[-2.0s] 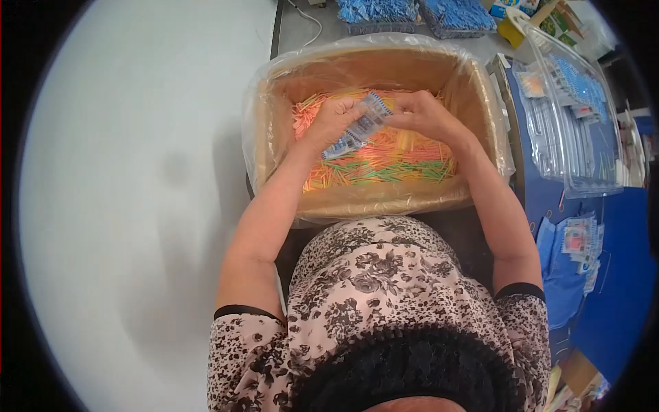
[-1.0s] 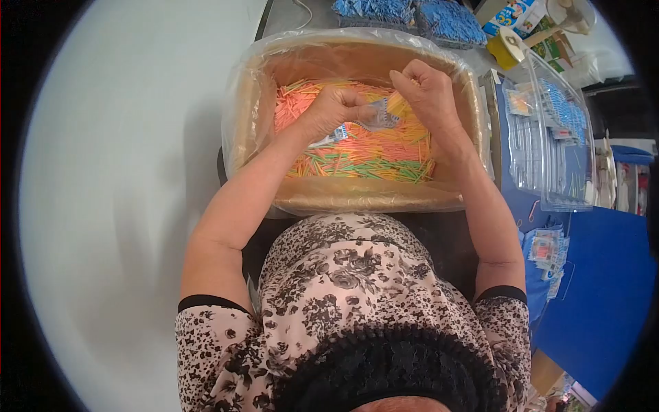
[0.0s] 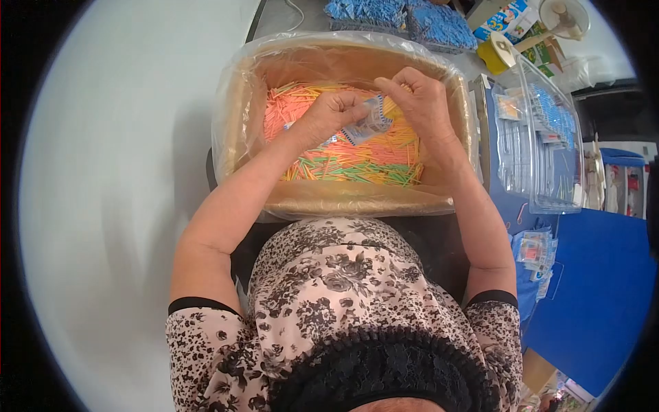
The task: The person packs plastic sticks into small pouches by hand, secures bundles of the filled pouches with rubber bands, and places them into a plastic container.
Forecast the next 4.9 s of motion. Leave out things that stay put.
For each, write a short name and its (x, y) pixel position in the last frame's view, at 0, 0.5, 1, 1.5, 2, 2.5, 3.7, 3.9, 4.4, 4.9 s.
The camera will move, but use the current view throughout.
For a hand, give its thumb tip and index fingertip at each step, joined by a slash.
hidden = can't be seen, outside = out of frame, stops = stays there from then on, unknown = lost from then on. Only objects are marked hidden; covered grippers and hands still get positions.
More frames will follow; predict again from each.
clear pouch with blue striped edges: (368, 121) (359, 116) (359, 115) (359, 113) (352, 88) (358, 86) (367, 100) (379, 97) (552, 247) (540, 250)
bunch of yellow plastic sticks: (390, 105) (371, 113) (363, 119) (360, 119) (351, 95) (361, 96) (368, 108) (374, 106) (546, 247) hidden
left hand: (368, 109)/(370, 116) (362, 101)/(368, 105) (358, 99)/(364, 103) (360, 103)/(364, 100) (352, 94)/(353, 84) (360, 93)/(363, 86) (362, 91)/(371, 98) (374, 108)/(378, 105) (360, 116)/(362, 111) (315, 132)/(309, 112)
right hand: (384, 85)/(394, 90) (379, 90)/(383, 82) (389, 91)/(389, 91) (382, 98)/(383, 88) (378, 120)/(379, 119) (374, 128)/(379, 126) (400, 82)/(395, 75) (391, 101)/(390, 88) (557, 252)/(563, 246) (485, 175)/(487, 166)

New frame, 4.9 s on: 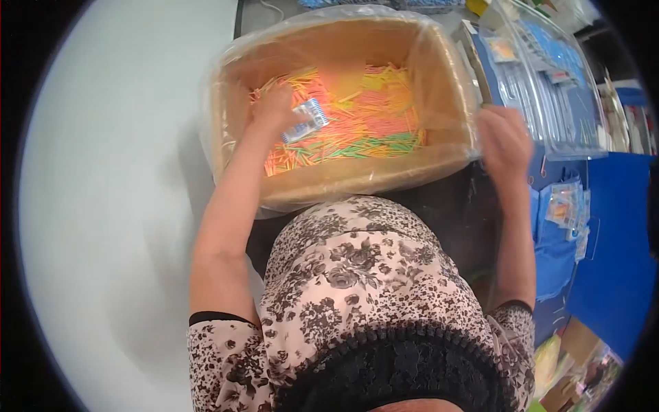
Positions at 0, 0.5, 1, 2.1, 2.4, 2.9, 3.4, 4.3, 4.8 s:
bunch of pink plastic sticks: hidden hidden hidden (353, 97) (328, 99) (321, 88) (334, 87) (315, 89) (324, 78)
left hand: (300, 113)/(291, 95) (321, 104)/(308, 88) (328, 94)/(316, 83) (367, 107)/(366, 113) (343, 82)/(347, 95) (342, 74)/(352, 73) (353, 86)/(365, 89) (317, 62)/(333, 72) (345, 78)/(346, 82)
right hand: (483, 123)/(483, 112) (387, 112)/(388, 110) (362, 127)/(364, 121) (374, 93)/(353, 65) (345, 108)/(332, 52) (329, 112)/(308, 69) (350, 77)/(346, 76) (326, 106)/(311, 54) (328, 82)/(324, 50)

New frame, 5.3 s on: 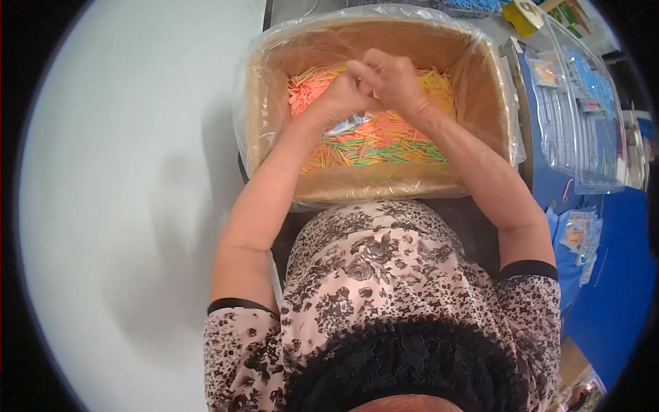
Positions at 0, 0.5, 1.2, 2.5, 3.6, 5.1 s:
clear pouch with blue striped edges: (348, 124) (344, 111) (348, 84) (356, 92) (380, 85) (571, 214)
bunch of pink plastic sticks: (364, 87) (378, 91) (395, 96) (399, 112) (398, 77) (569, 218)
left hand: (387, 100)/(378, 84) (333, 126)/(327, 100) (346, 82)/(342, 84) (359, 83)/(364, 88) (377, 92)/(380, 92) (343, 117)/(337, 97)
right hand: (349, 71)/(367, 69) (385, 70)/(399, 77) (385, 72)/(401, 79) (377, 94)/(394, 100) (385, 48)/(398, 60) (588, 207)/(597, 203)

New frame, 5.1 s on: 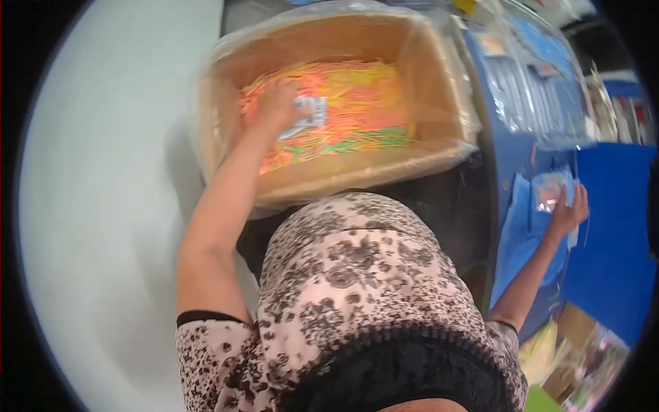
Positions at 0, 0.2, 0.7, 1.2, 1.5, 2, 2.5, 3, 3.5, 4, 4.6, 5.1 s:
clear pouch with blue striped edges: (550, 196) (553, 196) (563, 198) stops
clear pouch with blue striped edges: (310, 111) (310, 111) (310, 111) (310, 111) (310, 111) (310, 111) (310, 111) (310, 111) (310, 111) (310, 111) (310, 111) (313, 95)
bunch of pink plastic sticks: hidden hidden hidden hidden hidden (351, 92) (324, 69) (318, 64) (332, 81) (341, 76) (352, 69) (358, 80)
left hand: (305, 111)/(299, 91) (301, 119)/(295, 95) (287, 108)/(289, 99) (304, 97)/(307, 91) (328, 100)/(326, 95) (361, 106)/(358, 112) (339, 75)/(341, 85) (333, 63)/(333, 75) (346, 82)/(342, 93) (352, 86)/(348, 99) (336, 94)/(324, 84) (305, 104)/(302, 91)
right hand: (567, 188)/(577, 183) (559, 167)/(567, 159) (370, 109)/(371, 103) (365, 119)/(365, 115) (380, 108)/(381, 106) (366, 99)/(355, 93) (364, 81)/(344, 61) (365, 112)/(364, 111) (359, 92)/(361, 89) (328, 75)/(341, 71) (342, 48)/(355, 57) (337, 71)/(348, 71)

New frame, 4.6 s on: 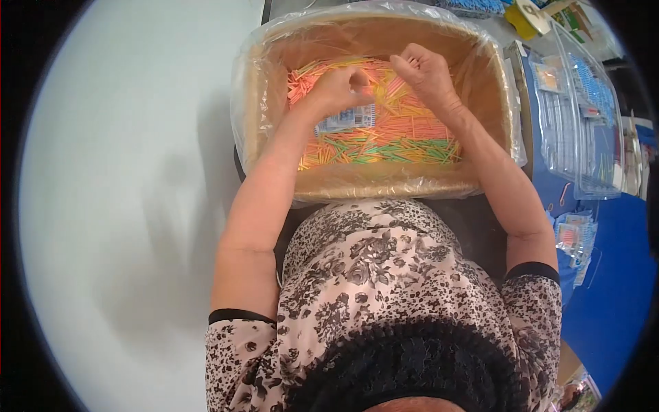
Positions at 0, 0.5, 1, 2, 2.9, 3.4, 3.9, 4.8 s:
clear pouch with blue striped edges: (352, 116) (359, 97) (365, 74) (375, 89) (379, 77) (382, 82) (388, 84) (383, 88)
bunch of pink plastic sticks: (398, 80) (401, 92) (404, 104) (419, 81) (429, 170) (422, 76) (408, 72) (381, 95)
left hand: (381, 100)/(370, 89) (348, 104)/(347, 91) (355, 74)/(358, 75) (381, 83)/(383, 80) (372, 76)/(377, 74) (379, 84)/(382, 80) (381, 86)/(384, 85) (374, 81)/(386, 89)
right hand: (393, 59)/(403, 69) (385, 79)/(395, 81) (398, 82)/(406, 85) (399, 39)/(416, 62) (410, 157)/(421, 154) (399, 42)/(418, 59) (386, 41)/(410, 57) (396, 60)/(401, 65)

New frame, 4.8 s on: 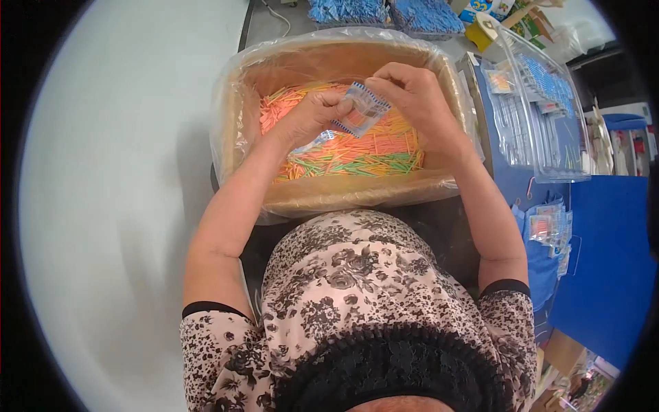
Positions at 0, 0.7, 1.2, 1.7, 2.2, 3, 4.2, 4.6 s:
clear pouch with blue striped edges: (359, 109) (361, 110) (352, 116) (535, 211) (522, 211) hidden hidden hidden
bunch of pink plastic sticks: (356, 115) (358, 116) (470, 170) (532, 213) (522, 212) hidden hidden hidden
stack of filled pouches: (549, 228) (549, 228) (549, 228) (549, 228) (549, 228) (551, 219) (550, 246) (547, 245)
left hand: (352, 102)/(362, 110) (354, 103)/(365, 109) (357, 107)/(362, 114) (338, 113)/(344, 109) (430, 190)/(448, 171) (530, 217)/(548, 191) (531, 249)/(551, 228) (530, 224)/(549, 207)
right hand: (374, 82)/(378, 87) (381, 100)/(376, 92) (368, 112)/(366, 100) (551, 214)/(554, 208) (562, 212)/(564, 215) (548, 228)/(564, 216) (536, 252)/(555, 244) (541, 242)/(546, 238)

